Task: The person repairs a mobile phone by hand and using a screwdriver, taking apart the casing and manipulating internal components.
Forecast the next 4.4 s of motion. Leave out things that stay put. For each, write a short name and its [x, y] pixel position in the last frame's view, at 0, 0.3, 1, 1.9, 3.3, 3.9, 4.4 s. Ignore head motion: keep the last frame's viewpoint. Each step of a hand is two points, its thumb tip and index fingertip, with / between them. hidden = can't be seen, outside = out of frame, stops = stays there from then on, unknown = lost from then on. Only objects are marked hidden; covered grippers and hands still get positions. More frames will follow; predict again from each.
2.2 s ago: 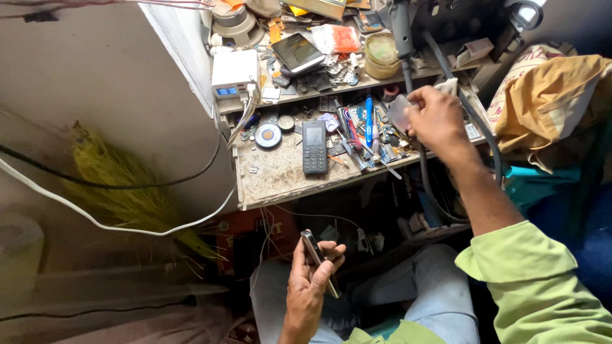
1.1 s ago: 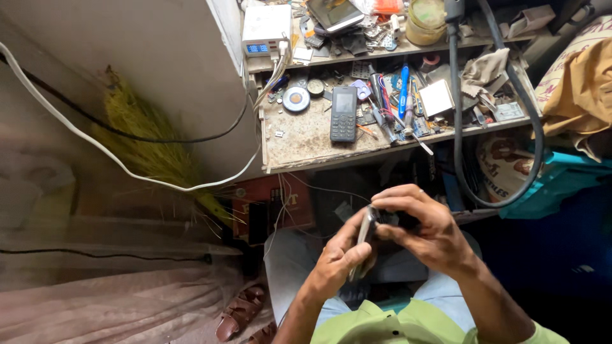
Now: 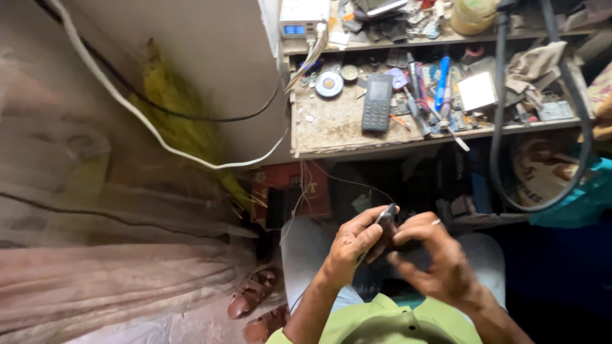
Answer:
black and silver keypad phone: [379, 232] [363, 227] [384, 242] [391, 249] [397, 247] [400, 251] [404, 261]
left hand: [377, 228]/[394, 210] [354, 207]/[352, 191] [396, 273]/[390, 221] [389, 259]/[397, 244] [393, 260]/[408, 237] [394, 260]/[407, 249] [398, 267]/[411, 258]
right hand: [388, 261]/[395, 237] [379, 273]/[382, 239] [408, 246]/[399, 225] [396, 262]/[403, 243] [405, 259]/[411, 230] [402, 267]/[412, 247] [404, 277]/[414, 255]

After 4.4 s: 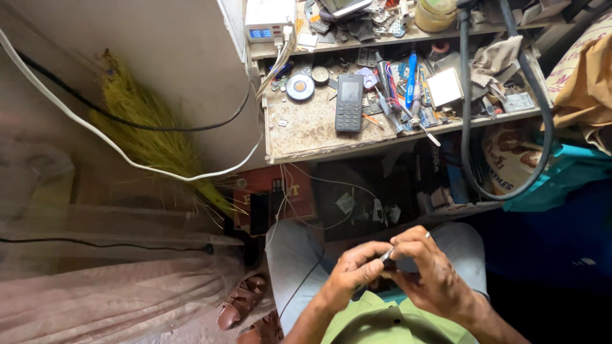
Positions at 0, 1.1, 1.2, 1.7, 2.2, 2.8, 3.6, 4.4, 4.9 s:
black and silver keypad phone: [387, 258] [401, 295] [402, 298] [403, 297] [402, 296] [391, 276] [343, 270] [339, 246] [363, 245]
long metal pry tool: [420, 125] [420, 125] [420, 125] [420, 125] [420, 125] [420, 125] [429, 124] [510, 92] [457, 189]
left hand: [381, 264]/[394, 254] [392, 301]/[407, 291] [395, 304]/[410, 294] [396, 303]/[410, 293] [397, 303]/[407, 291] [389, 286]/[395, 266] [348, 257]/[346, 232] [351, 246]/[336, 219] [356, 262]/[366, 222]
right hand: [388, 274]/[396, 251] [403, 315]/[409, 293] [401, 317]/[407, 295] [401, 315]/[408, 293] [402, 315]/[409, 290] [406, 294]/[412, 267] [437, 139]/[439, 133] [520, 133]/[512, 117] [401, 231]/[395, 220]

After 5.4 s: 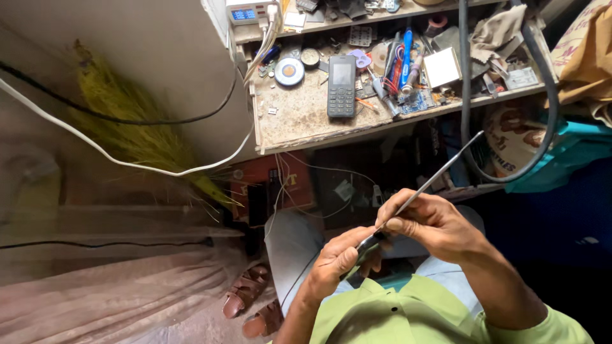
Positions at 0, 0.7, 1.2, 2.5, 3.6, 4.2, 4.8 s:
black and silver keypad phone: [365, 250] [352, 272] hidden hidden hidden hidden [378, 253]
long metal pry tool: [430, 181] [402, 205] [397, 198] [408, 213] [412, 206] [423, 200] [466, 212]
left hand: [353, 253]/[380, 230] [355, 272]/[363, 276] [353, 240]/[348, 233] [367, 241]/[372, 245] [370, 234]/[374, 236] [447, 227]/[463, 252] [365, 230]/[395, 254]
right hand: [393, 224]/[386, 221] [385, 247]/[381, 246] [385, 239]/[376, 240] [403, 248]/[392, 234] [394, 246]/[388, 249] [393, 231]/[388, 225] [419, 235]/[409, 233]

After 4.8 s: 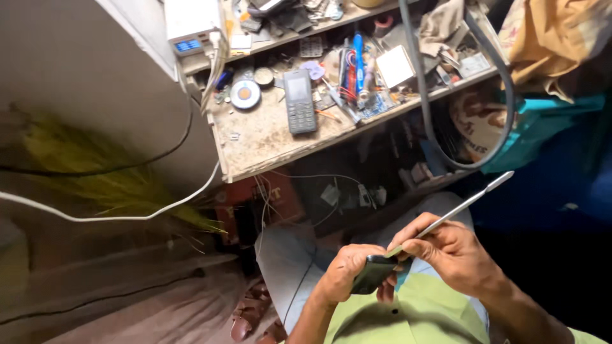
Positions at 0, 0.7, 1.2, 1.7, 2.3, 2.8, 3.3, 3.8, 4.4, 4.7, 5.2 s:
black and silver keypad phone: [373, 273] [362, 271] [366, 273] [383, 278] [385, 286] [380, 291] [380, 291] [378, 297] [383, 296] [382, 297] [387, 293]
long metal pry tool: [451, 213] [462, 258] [452, 239] [409, 213] [402, 212] [425, 221] [445, 239] [417, 221] [399, 222] [405, 242] [400, 230]
left hand: [355, 254]/[392, 269] [349, 267]/[380, 260] [354, 269]/[382, 262] [369, 283]/[387, 277] [372, 277]/[395, 278] [369, 273]/[399, 283] [369, 270]/[401, 286] [370, 278]/[399, 285] [379, 279]/[401, 293] [379, 277]/[399, 293] [386, 285]/[402, 277]
right hand: [411, 245]/[401, 244] [391, 265]/[389, 255] [394, 264]/[390, 255] [395, 255]/[390, 258] [393, 254]/[392, 258] [397, 259]/[392, 260] [398, 268]/[395, 262] [396, 257]/[391, 258] [390, 266]/[391, 266] [388, 279]/[388, 270] [392, 275]/[395, 266]

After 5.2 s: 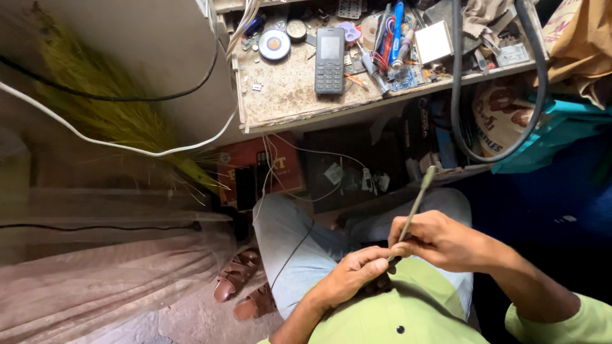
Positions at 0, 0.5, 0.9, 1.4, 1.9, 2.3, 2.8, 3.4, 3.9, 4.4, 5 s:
black and silver keypad phone: [382, 270] [379, 275] [369, 282] [363, 269] [354, 257] [359, 233] [359, 227] [358, 227] [357, 229] [356, 230] [347, 221]
long metal pry tool: [412, 212] [402, 213] [390, 247] [410, 234] [431, 220] [448, 208] [453, 242] [417, 276] [427, 245] [418, 274] [399, 251]
left hand: [385, 262]/[400, 259] [376, 274]/[396, 271] [374, 276]/[393, 271] [359, 272]/[382, 248] [354, 255]/[366, 224] [367, 245]/[359, 204] [371, 240]/[353, 201] [363, 241]/[350, 206] [360, 239]/[348, 207] [361, 244]/[352, 208] [358, 234]/[344, 196]
right hand: [394, 253]/[398, 246] [390, 251]/[392, 251] [392, 272]/[391, 265] [486, 274]/[487, 271] [438, 238]/[429, 234] [398, 221]/[394, 214] [388, 235]/[389, 225] [371, 236]/[376, 227] [371, 227]/[371, 219] [372, 233]/[373, 226] [361, 245]/[355, 219]

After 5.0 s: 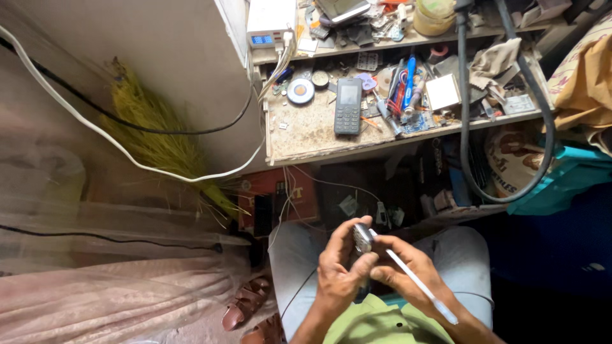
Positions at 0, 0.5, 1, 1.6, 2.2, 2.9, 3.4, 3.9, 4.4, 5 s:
black and silver keypad phone: [362, 245] [376, 256] [369, 253] [366, 256] [366, 258] [367, 249] [362, 251] [354, 248] [371, 244] [369, 255]
long metal pry tool: [413, 277] [425, 275] [423, 277] [440, 231] [423, 226] [385, 230] [381, 287] [382, 303] [422, 262] [415, 270]
left hand: [373, 257]/[360, 220] [380, 257]/[373, 227] [367, 245]/[364, 224] [362, 227]/[362, 223] [363, 228]/[360, 220] [370, 227]/[357, 219] [353, 218]/[347, 213] [338, 214]/[341, 211] [373, 240]/[363, 209] [372, 252]/[369, 218]
right hand: [375, 269]/[371, 244] [380, 270]/[370, 254] [377, 265]/[369, 245] [397, 243]/[390, 238] [381, 239]/[381, 231] [367, 257]/[376, 248] [368, 282]/[370, 276] [362, 284]/[362, 273] [384, 252]/[377, 233] [375, 264]/[370, 241]

